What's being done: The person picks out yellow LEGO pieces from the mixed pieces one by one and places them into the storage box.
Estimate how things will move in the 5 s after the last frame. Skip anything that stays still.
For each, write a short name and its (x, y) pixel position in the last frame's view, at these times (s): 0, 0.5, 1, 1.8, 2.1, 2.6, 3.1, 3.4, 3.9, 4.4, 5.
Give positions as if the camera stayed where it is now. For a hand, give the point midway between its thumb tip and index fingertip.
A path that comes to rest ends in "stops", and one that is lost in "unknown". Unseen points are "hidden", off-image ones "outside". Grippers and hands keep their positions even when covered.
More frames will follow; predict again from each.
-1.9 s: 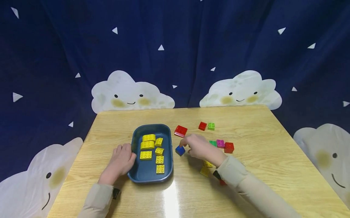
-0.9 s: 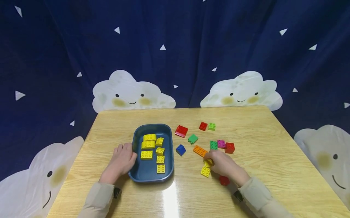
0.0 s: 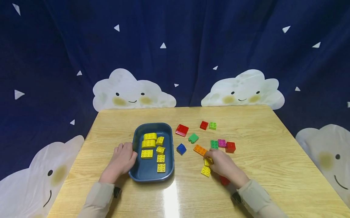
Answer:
yellow square LEGO brick: (208, 161) (203, 158) (195, 153) (169, 151) (160, 154) (149, 160) (146, 164) (144, 166) stops
right hand: (208, 162) (204, 158) (195, 154) (169, 151) (160, 155) (150, 161) (148, 163) (146, 164) stops

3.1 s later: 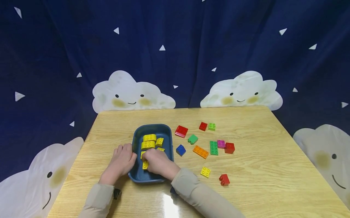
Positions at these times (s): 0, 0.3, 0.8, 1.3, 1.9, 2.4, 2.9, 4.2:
right hand: (148, 164) (146, 166) (145, 165) (145, 165) (145, 166) (148, 160) (163, 154) (204, 171)

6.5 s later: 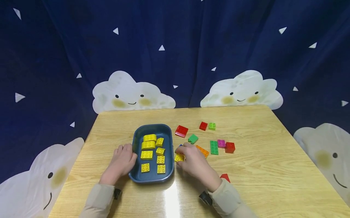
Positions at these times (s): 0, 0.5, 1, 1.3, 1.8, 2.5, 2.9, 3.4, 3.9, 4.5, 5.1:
yellow square LEGO brick: (179, 157) (165, 157) (154, 162) (151, 164) (149, 168) (151, 169) (152, 169) (154, 167) stops
right hand: (178, 158) (163, 158) (154, 162) (152, 164) (152, 168) (153, 167) (153, 167) (154, 161) (167, 147) (172, 146) (172, 149)

